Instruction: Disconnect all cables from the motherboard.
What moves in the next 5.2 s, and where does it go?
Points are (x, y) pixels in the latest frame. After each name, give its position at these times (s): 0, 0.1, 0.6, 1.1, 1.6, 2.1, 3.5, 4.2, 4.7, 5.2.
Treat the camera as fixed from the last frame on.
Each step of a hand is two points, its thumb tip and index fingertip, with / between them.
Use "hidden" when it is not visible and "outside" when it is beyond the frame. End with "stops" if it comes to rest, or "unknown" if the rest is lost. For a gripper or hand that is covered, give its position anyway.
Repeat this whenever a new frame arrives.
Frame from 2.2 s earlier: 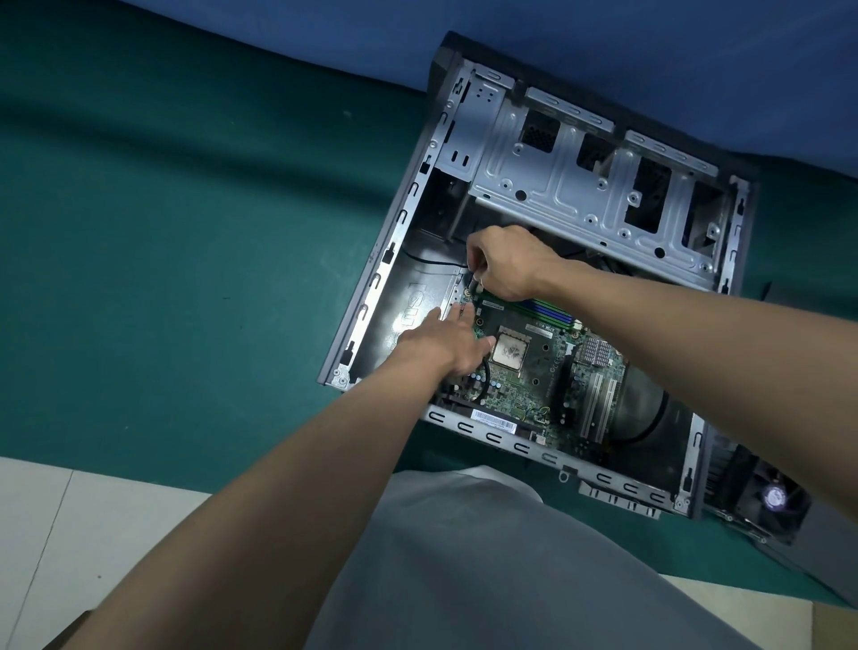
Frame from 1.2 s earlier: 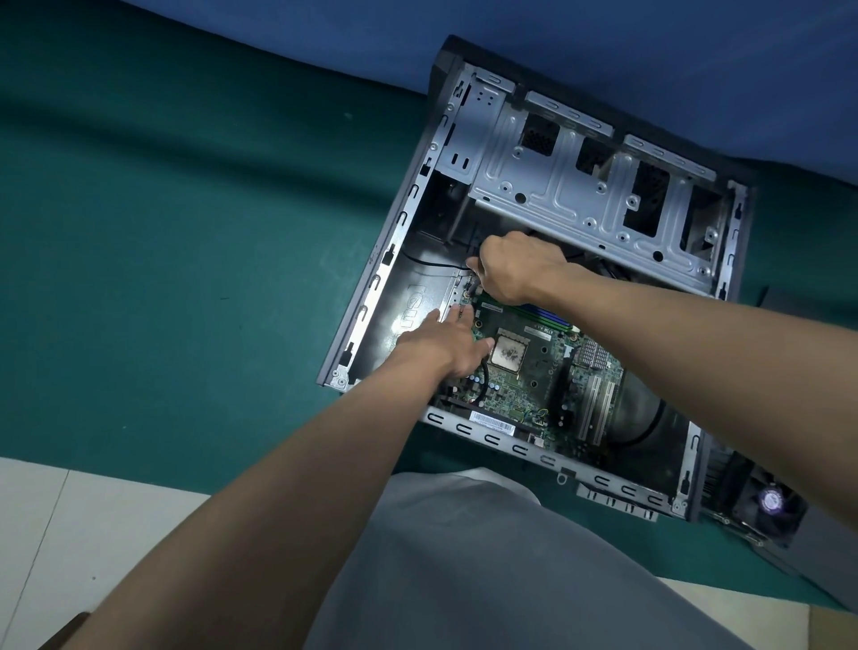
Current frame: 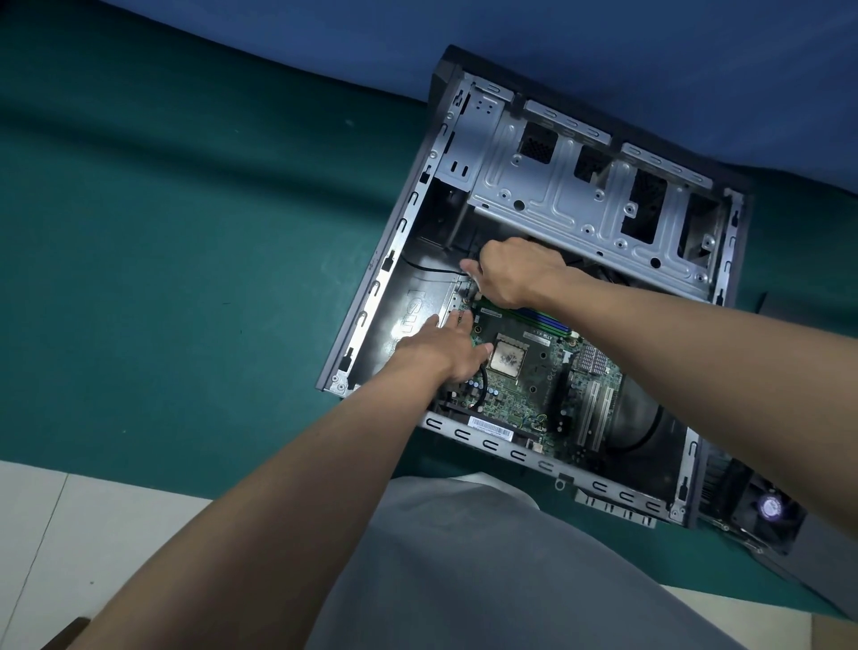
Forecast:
slim silver screwdriver: (476, 284) (478, 281) (476, 282) (476, 282) (479, 285) (544, 287) (686, 437) (696, 350) (618, 332) (604, 328)
left hand: (487, 344)/(466, 309) (487, 343)/(466, 308) (487, 344)/(467, 309) (486, 327)/(465, 322) (461, 296)/(460, 283) (452, 297)/(461, 307) (634, 301)/(653, 250) (589, 253)/(623, 218) (587, 248)/(617, 224) (587, 246)/(616, 223)
right hand: (465, 262)/(498, 276) (482, 273)/(494, 279) (486, 282)/(481, 281) (485, 281)/(478, 279) (492, 284)/(479, 281) (512, 287)/(519, 287) (684, 396)/(666, 391) (697, 311)/(672, 351) (624, 337)/(618, 343) (616, 333)/(611, 337)

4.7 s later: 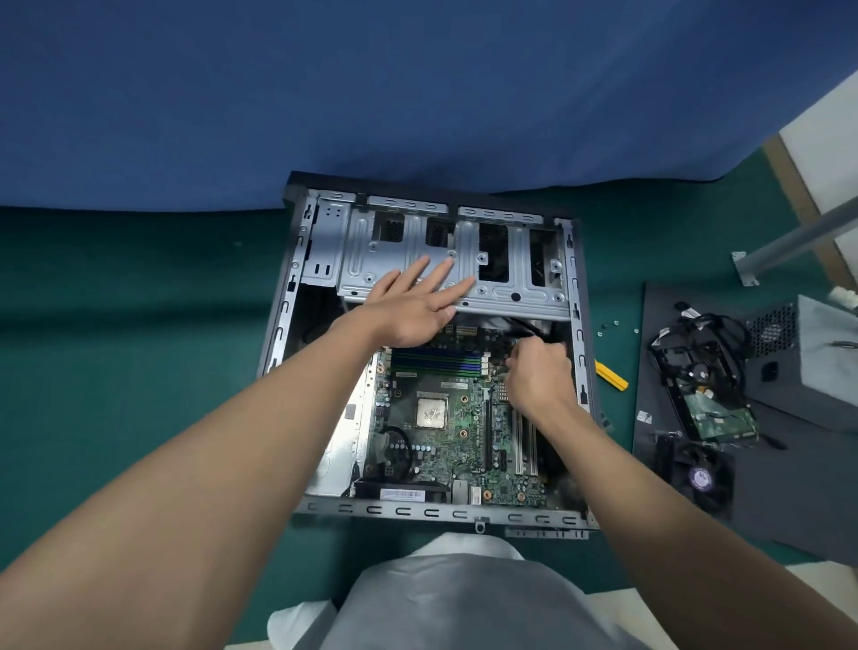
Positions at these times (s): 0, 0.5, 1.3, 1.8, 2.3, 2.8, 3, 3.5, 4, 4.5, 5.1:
slim silver screwdriver: (512, 362) (504, 361) (496, 367) (497, 356) stops
right hand: (518, 365)/(515, 372) (514, 362)/(513, 367) (513, 369)/(516, 370) (505, 363)/(500, 363) (505, 363)/(501, 363) (506, 361)/(501, 357) (484, 356)/(500, 363) (502, 360)/(507, 361) (503, 358)/(500, 358) (498, 351)/(509, 362) (490, 348)/(506, 361)

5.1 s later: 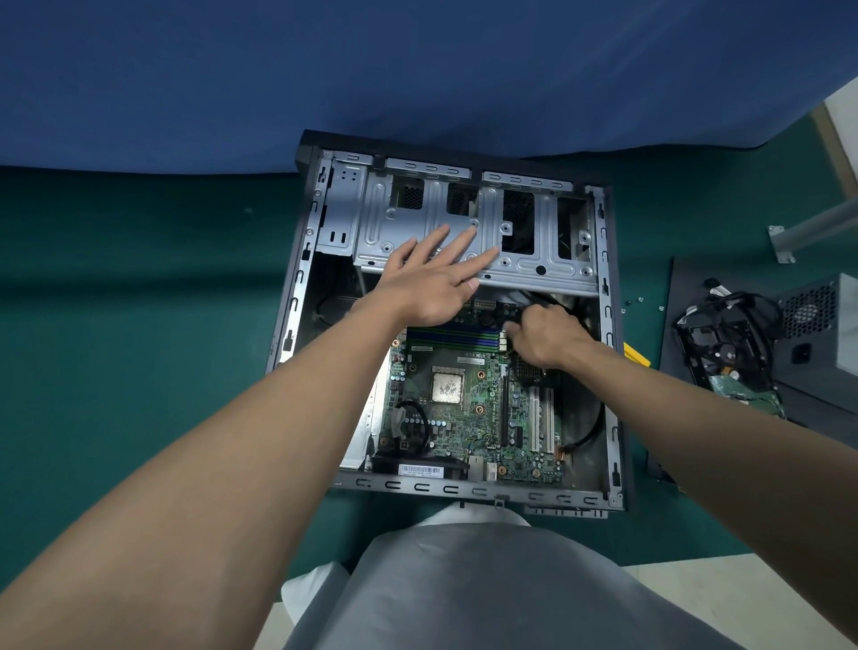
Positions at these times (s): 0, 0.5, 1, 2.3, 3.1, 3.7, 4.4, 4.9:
slim silver screwdriver: (515, 335) (516, 338) (520, 339) (705, 327) (615, 361) (542, 331) (390, 420) (386, 422)
left hand: (475, 273)/(498, 243) (474, 273)/(497, 243) (475, 275)/(497, 243) (631, 335)/(625, 328) (659, 409)/(644, 400) (408, 357)/(410, 297) (323, 367)/(327, 360) (323, 363)/(325, 358)
right hand: (510, 324)/(526, 337) (522, 334)/(524, 344) (527, 334)/(527, 341) (717, 327)/(710, 365) (614, 372)/(593, 369) (534, 323)/(536, 338) (393, 420)/(399, 428) (388, 420)/(401, 430)

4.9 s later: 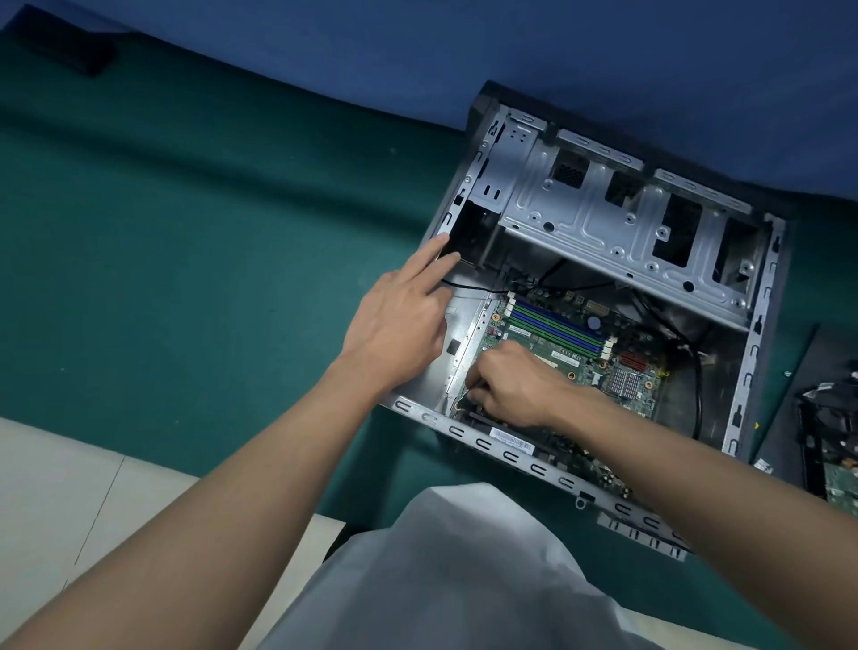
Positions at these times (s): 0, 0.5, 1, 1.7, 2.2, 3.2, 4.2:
slim silver screwdriver: (475, 386) (477, 384) (463, 390) (463, 389) (455, 389) (446, 387) (458, 385)
right hand: (478, 385)/(487, 399) (472, 386)/(478, 394) (461, 379)/(489, 393) (462, 380)/(491, 397) (464, 383)/(477, 390) (458, 381)/(461, 396) (453, 384)/(474, 378)

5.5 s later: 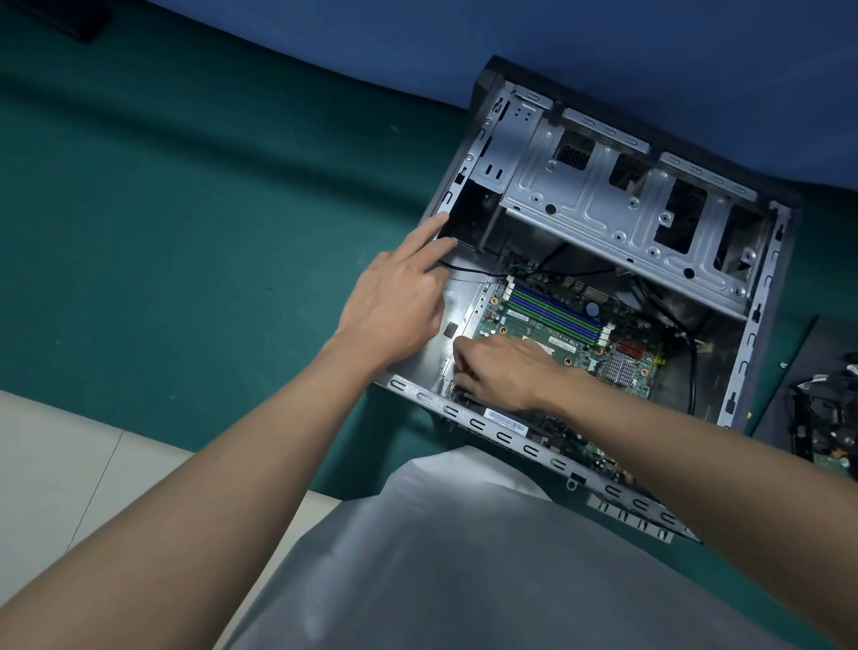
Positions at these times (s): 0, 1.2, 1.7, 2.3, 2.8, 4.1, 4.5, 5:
slim silver screwdriver: (459, 369) (462, 357) (450, 368) (454, 362) (457, 360) (523, 321) (644, 330) (841, 378)
left hand: (439, 288)/(436, 288) (437, 289)/(434, 289) (437, 289)/(434, 289) (437, 287)/(433, 289) (438, 288)/(434, 288) (493, 313)/(502, 277) (604, 340)/(606, 304) (780, 394)/(757, 375)
right hand: (456, 369)/(470, 366) (463, 361)/(470, 355) (461, 358)/(470, 369) (450, 362)/(469, 360) (464, 358)/(470, 360) (534, 297)/(529, 301) (654, 310)/(653, 313) (834, 386)/(823, 402)

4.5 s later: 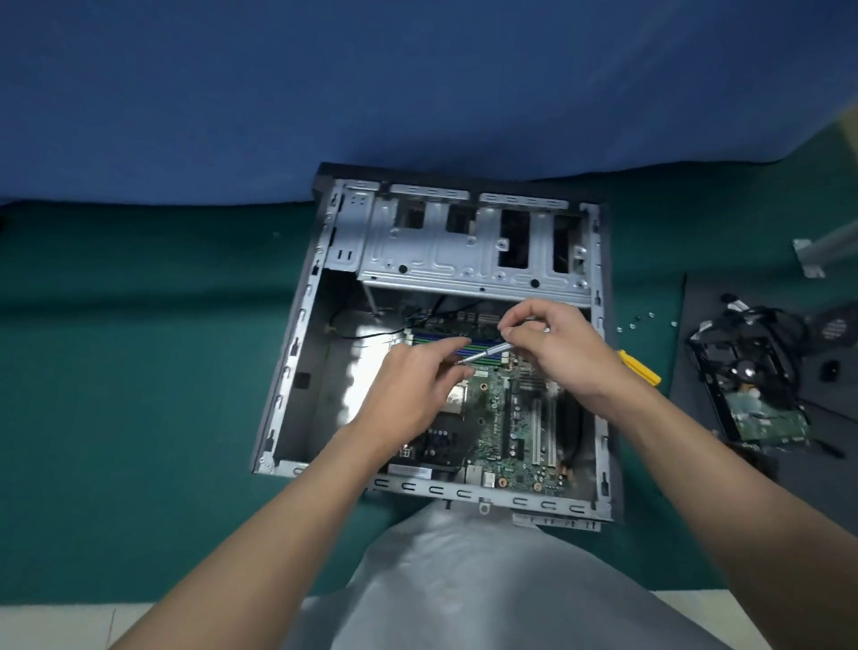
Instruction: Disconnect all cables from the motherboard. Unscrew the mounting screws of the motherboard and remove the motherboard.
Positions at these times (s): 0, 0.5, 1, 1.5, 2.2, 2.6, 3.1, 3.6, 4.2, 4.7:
slim silver screwdriver: (499, 348) (671, 333) (652, 380) (633, 392) (519, 430) (510, 438) (511, 434) (511, 434) (518, 448) hidden
left hand: (473, 367)/(469, 335) (622, 366)/(604, 355) (640, 398)/(637, 359) (618, 391)/(625, 348) (473, 427)/(457, 425) (475, 425)/(460, 421) (474, 421)/(462, 420) (473, 419)/(462, 418) (496, 460)/(504, 452) (524, 468)/(521, 461)
right hand: (502, 329)/(498, 332) (672, 341)/(663, 359) (652, 380)/(647, 390) (631, 381)/(623, 395) (555, 438)/(555, 447) (544, 447)/(529, 449) (538, 451)/(517, 446) (539, 452)/(518, 446) (550, 455)/(544, 448) (545, 475)/(544, 456)

